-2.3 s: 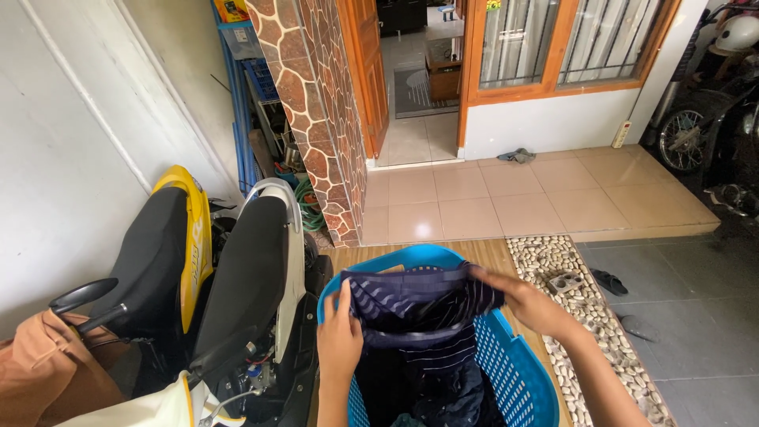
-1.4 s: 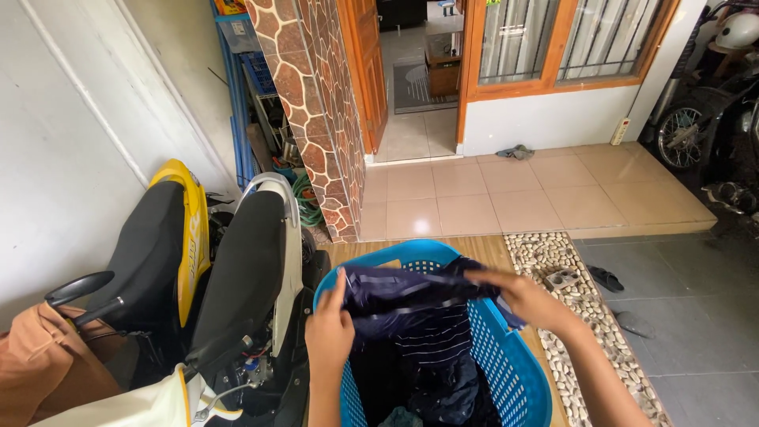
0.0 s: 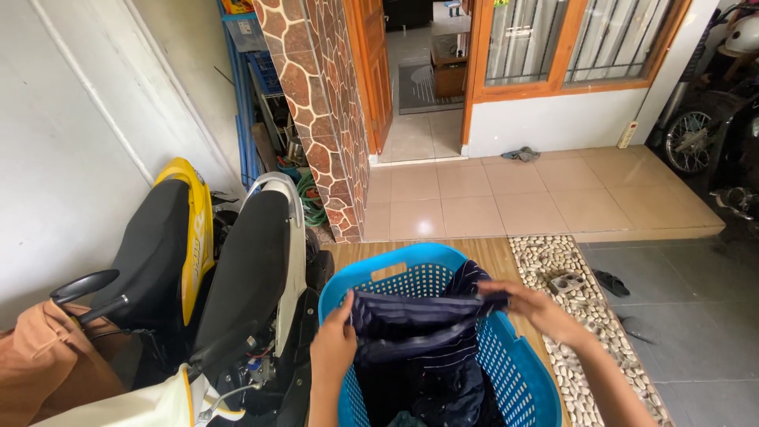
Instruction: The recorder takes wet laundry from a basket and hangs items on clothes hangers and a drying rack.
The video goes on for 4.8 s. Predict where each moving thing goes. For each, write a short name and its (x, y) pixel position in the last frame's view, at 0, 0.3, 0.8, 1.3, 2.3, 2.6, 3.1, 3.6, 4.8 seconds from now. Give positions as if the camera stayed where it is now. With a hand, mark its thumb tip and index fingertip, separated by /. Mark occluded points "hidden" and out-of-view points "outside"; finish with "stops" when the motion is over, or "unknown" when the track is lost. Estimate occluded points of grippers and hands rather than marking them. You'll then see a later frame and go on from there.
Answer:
navy striped T-shirt: (421, 326) (421, 287) (426, 289) (416, 279) (400, 247) (407, 256) (394, 257) (404, 295) (395, 293)
left hand: (349, 333)/(352, 295) (327, 283)/(318, 236) (302, 281)/(321, 262) (306, 264)/(308, 220) (295, 214)/(308, 177) (310, 225)/(325, 197) (311, 256)/(308, 213) (346, 301)/(338, 269) (329, 301)/(319, 262)
right hand: (508, 295)/(482, 281) (506, 251)/(481, 229) (518, 229)/(486, 212) (518, 229)/(475, 219) (500, 183)/(470, 171) (496, 195)/(464, 188) (485, 216)/(460, 185) (444, 278)/(437, 250) (448, 302)/(416, 290)

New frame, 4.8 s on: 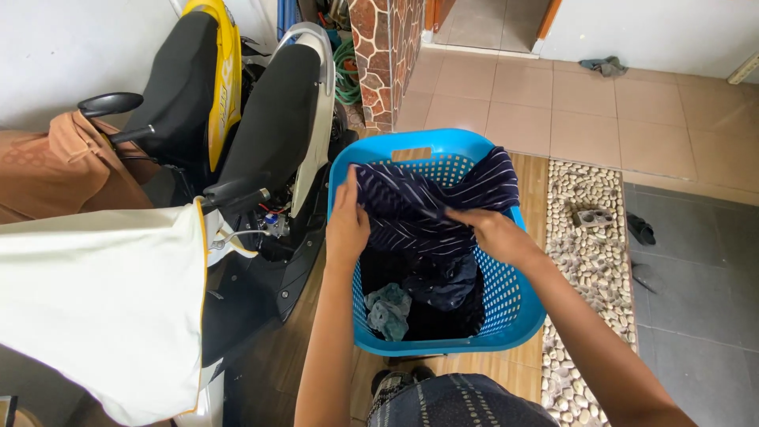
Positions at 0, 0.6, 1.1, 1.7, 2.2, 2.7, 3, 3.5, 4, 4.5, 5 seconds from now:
navy striped T-shirt: (427, 213) (431, 217) (426, 218) (413, 130) (220, 211) outside outside outside outside outside outside
left hand: (357, 210)/(351, 168) (360, 214)/(376, 202) (349, 212)/(356, 187) (202, 115)/(169, 61) outside unknown
right hand: (481, 233)/(448, 214) (485, 223)/(459, 216) (492, 219)/(466, 195) (519, 69)/(524, 38) unknown

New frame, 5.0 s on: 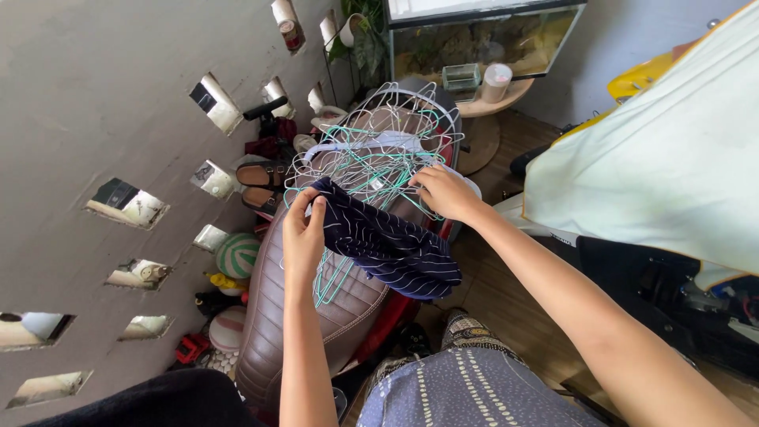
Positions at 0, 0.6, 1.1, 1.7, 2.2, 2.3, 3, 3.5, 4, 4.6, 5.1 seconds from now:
navy striped T-shirt: (385, 247) (367, 255) (390, 246) (478, 245) (559, 228) (601, 228) outside outside outside outside outside
gray wire hanger: (409, 190) (391, 189) (457, 177) (584, 240) (723, 273) (754, 268) outside hidden hidden hidden hidden
left hand: (321, 198)/(326, 192) (290, 219)/(294, 214) (328, 197)/(326, 183) (486, 202)/(496, 190) (655, 237)/(677, 223) (689, 242)/(711, 230) outside outside unknown
right hand: (418, 192)/(412, 185) (403, 192)/(402, 193) (469, 183)/(458, 183) (577, 230)/(539, 235) (742, 261)/(676, 252) outside/(716, 251) outside outside outside outside outside

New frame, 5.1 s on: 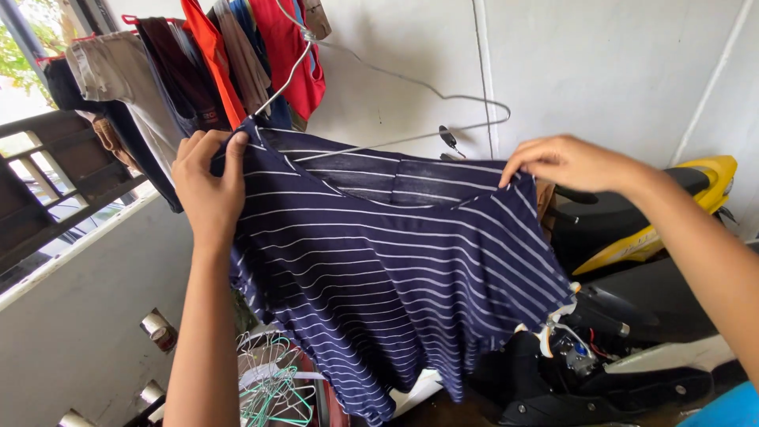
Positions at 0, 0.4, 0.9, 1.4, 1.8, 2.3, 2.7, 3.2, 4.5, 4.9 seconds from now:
navy striped T-shirt: (385, 267) (402, 290) (392, 307) (403, 284) (421, 260) (449, 271) (424, 273) (458, 258) (456, 112) (479, 116)
gray wire hanger: (350, 107) (349, 147) (343, 153) (371, 136) (380, 126) (393, 112) (413, 100) (415, 108) outside outside
left hand: (241, 134)/(229, 143) (252, 182)/(240, 190) (238, 186)/(229, 194) (282, 167)/(274, 172) (259, 174)/(260, 176) (307, 194)/(273, 175) (274, 175)/(256, 159) (349, 128)/(348, 156) outside outside
right hand: (522, 172)/(506, 186) (518, 138)/(528, 152) (486, 140)/(493, 157) (439, 114)/(452, 134) (451, 100)/(469, 105) (469, 82)/(483, 90) (497, 74)/(505, 88) (515, 83)/(521, 81) outside outside

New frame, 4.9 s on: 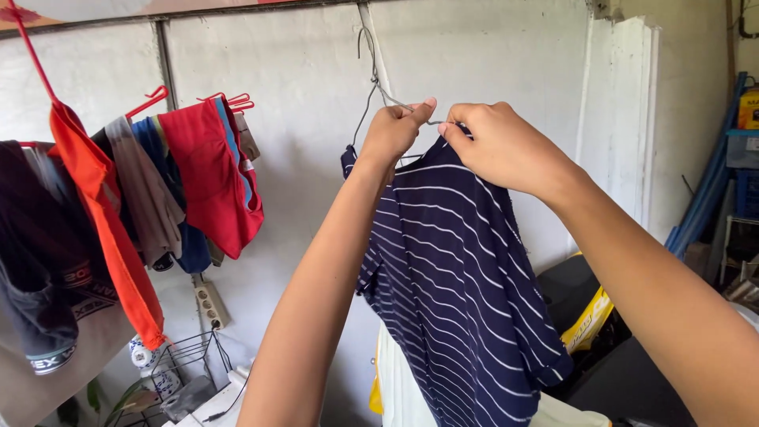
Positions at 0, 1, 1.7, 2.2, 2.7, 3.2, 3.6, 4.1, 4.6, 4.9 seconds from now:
navy striped T-shirt: (457, 279) (485, 170) (454, 126) (445, 133) (434, 124) (441, 113) (439, 126) (432, 131) (421, 128) (426, 137)
gray wire hanger: (391, 119) (439, 6) outside outside outside outside (439, 4) (421, 24) hidden hidden
left hand: (433, 100)/(419, 130) (506, 125)/(464, 76) (492, 159)/(461, 130) (495, 170)/(463, 131) (451, 156)/(448, 149) (440, 143)/(438, 134) (440, 146)/(434, 136) (449, 156)/(440, 154) (459, 164)/(452, 161) (473, 175)/(464, 167)
right hand: (443, 129)/(454, 146) outside outside outside outside outside outside (445, 4)/(459, 1) (448, 65)/(459, 46) (451, 96)/(462, 75)

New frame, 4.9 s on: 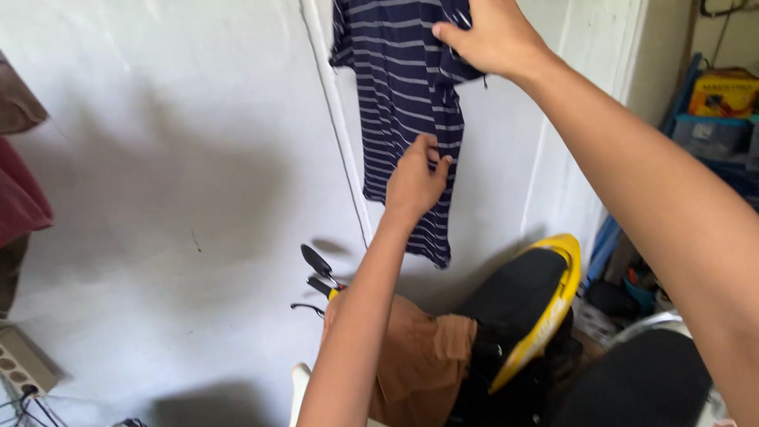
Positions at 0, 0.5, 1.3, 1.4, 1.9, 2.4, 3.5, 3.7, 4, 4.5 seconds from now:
navy striped T-shirt: (403, 101) (420, 110) (430, 179) (430, 179) (430, 179) hidden hidden hidden hidden hidden
left hand: (450, 160)/(435, 146) (471, 173)/(455, 154) (483, 295)/(490, 295) (500, 329)/(507, 329) outside outside outside outside outside outside
right hand: (438, 32)/outside (454, 67)/(463, 78) (519, 307)/(536, 307) (548, 350)/(563, 347) outside outside outside outside outside outside

